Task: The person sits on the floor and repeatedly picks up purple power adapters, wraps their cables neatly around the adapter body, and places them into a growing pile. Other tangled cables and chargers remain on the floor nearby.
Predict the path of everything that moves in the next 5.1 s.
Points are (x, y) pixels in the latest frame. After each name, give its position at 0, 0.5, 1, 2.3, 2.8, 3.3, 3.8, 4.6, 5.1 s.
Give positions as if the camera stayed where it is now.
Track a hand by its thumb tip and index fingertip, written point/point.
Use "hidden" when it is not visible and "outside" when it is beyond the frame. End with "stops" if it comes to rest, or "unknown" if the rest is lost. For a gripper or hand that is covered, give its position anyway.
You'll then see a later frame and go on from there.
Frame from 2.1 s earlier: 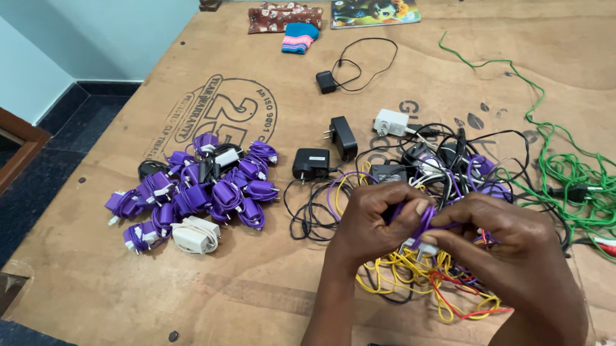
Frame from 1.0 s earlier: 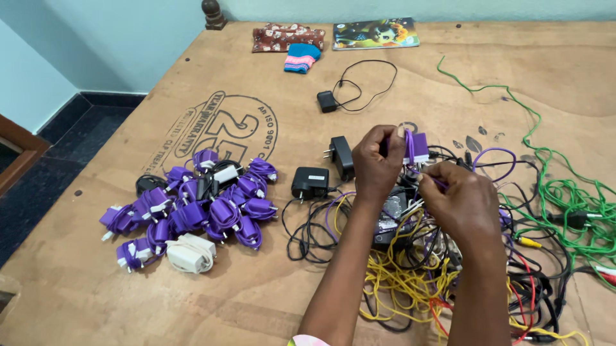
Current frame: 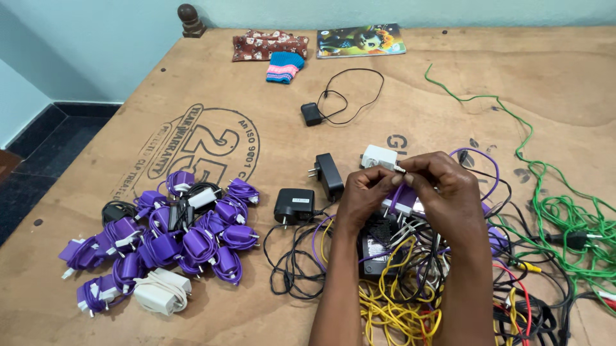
purple charger with purple cable: (403, 199) (389, 206) (385, 189) (381, 178) (372, 171) (378, 168) (382, 161) (416, 185) (468, 205)
left hand: (399, 178)/(402, 182) (382, 180)/(388, 186) (370, 164)/(381, 170) (355, 158)/(366, 166) (345, 151)/(357, 157) (351, 147)/(362, 156) (349, 142)/(359, 152) (424, 163)/(415, 167) (454, 165)/(451, 176)
right hand: (410, 178)/(406, 167) (396, 183)/(395, 174) (406, 184)/(396, 169) (388, 210)/(394, 185) (432, 201)/(444, 161) (477, 186)/(468, 177) (378, 196)/(385, 203) (425, 195)/(427, 186) (494, 197)/(481, 178)

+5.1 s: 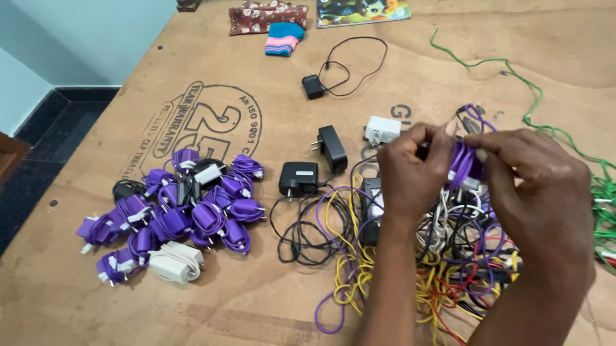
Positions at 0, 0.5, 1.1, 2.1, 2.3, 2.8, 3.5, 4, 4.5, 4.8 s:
purple charger with purple cable: (464, 165) (458, 195) (489, 225) (408, 180) (419, 178) (435, 183) (441, 186) (432, 178) (422, 179) (425, 167)
left hand: (451, 128)/(449, 139) (439, 159)/(441, 169) (471, 182)/(476, 190) (387, 154)/(394, 160) (397, 148)/(406, 157) (410, 158)/(417, 171) (407, 154)/(420, 163) (392, 153)/(406, 160) (384, 158)/(397, 162) (391, 151)/(401, 156)
right hand: (488, 155)/(476, 137) (476, 184)/(467, 168) (512, 212)/(500, 192) (421, 172)/(419, 157) (436, 167)/(432, 153) (449, 173)/(446, 158) (428, 173)/(424, 156) (513, 151)/(504, 136) (444, 164)/(433, 149) (435, 163)/(410, 150)

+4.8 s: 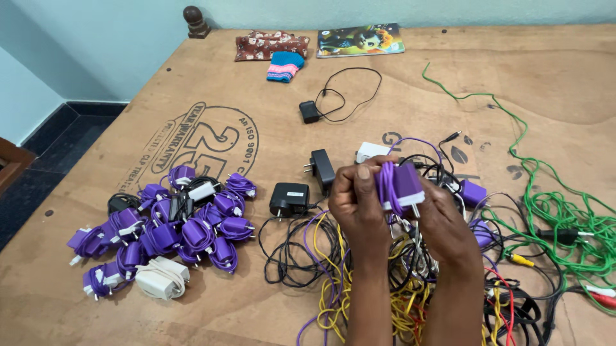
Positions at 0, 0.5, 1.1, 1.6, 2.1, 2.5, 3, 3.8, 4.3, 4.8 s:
purple charger with purple cable: (400, 185) (413, 179) (389, 168) (387, 171) (435, 210) (396, 176) (389, 169) (391, 169) (399, 173) (400, 174)
left hand: (366, 168)/(377, 174) (381, 161)/(390, 166) (359, 156)/(365, 164) (359, 154)/(367, 162) (427, 175)/(426, 186) (367, 159)/(374, 166) (364, 160)/(366, 165) (359, 158)/(385, 154) (373, 152)/(387, 168) (374, 152)/(399, 155)
right hand: (411, 183)/(390, 170) (412, 201)/(403, 205) (419, 230)/(421, 232) (426, 236)/(420, 222) (445, 175)/(444, 166) (404, 209)/(411, 216) (408, 200)/(409, 194) (409, 185)/(407, 170) (419, 182)/(419, 170) (427, 178)/(429, 165)

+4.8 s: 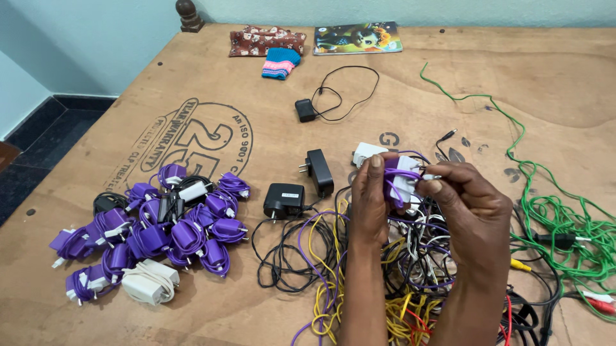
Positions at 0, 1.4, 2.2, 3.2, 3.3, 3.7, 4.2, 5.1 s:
purple charger with purple cable: (401, 180) (401, 181) (404, 177) (384, 174) (383, 174) (377, 172) (389, 176) (379, 172)
left hand: (374, 156)/(400, 160) (388, 162)/(388, 164) (391, 183)/(397, 148) (359, 171)/(384, 151) (359, 171)/(383, 150) (354, 171)/(376, 145) (369, 178)/(384, 140) (356, 169)/(375, 144)
right hand: (429, 185)/(431, 171) (419, 182)/(418, 166) (445, 179)/(443, 163) (410, 194)/(419, 192) (403, 190)/(414, 187) (401, 194)/(401, 182) (405, 188)/(414, 183) (394, 197)/(400, 177)

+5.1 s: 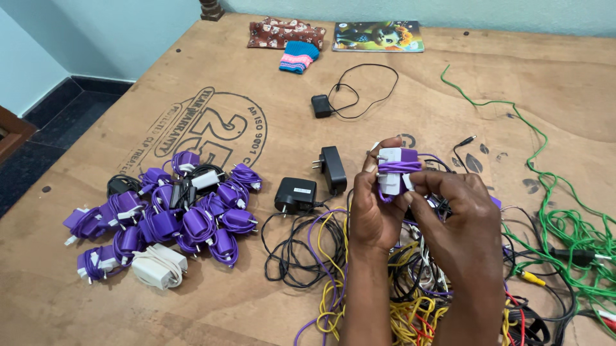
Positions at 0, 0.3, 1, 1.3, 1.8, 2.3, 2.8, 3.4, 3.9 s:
purple charger with purple cable: (397, 171) (407, 172) (405, 173) (409, 177) (407, 179) (406, 181) (394, 178) (322, 179) (216, 197)
left hand: (373, 167)/(393, 142) (389, 168)/(401, 142) (389, 170)/(399, 146) (389, 176)/(407, 147) (382, 167)/(407, 153) (391, 174)/(407, 153) (378, 172)/(392, 149) (293, 172)/(310, 153) (179, 198)/(191, 179)
right hand: (410, 197)/(418, 177) (425, 193)/(430, 182) (429, 190)/(435, 181) (431, 193)/(437, 180) (426, 199)/(427, 184) (420, 190)/(424, 168) (412, 180)/(413, 169) (318, 181)/(322, 161) (196, 198)/(198, 182)

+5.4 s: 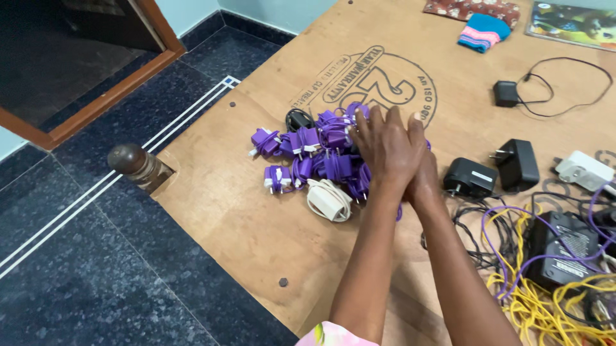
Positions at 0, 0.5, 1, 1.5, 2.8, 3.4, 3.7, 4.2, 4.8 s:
left hand: (416, 120)/(396, 113) (564, 169)/(537, 153) outside outside outside outside outside outside outside
right hand: (413, 131)/(396, 136) (512, 186)/(525, 177) outside outside outside outside outside outside outside

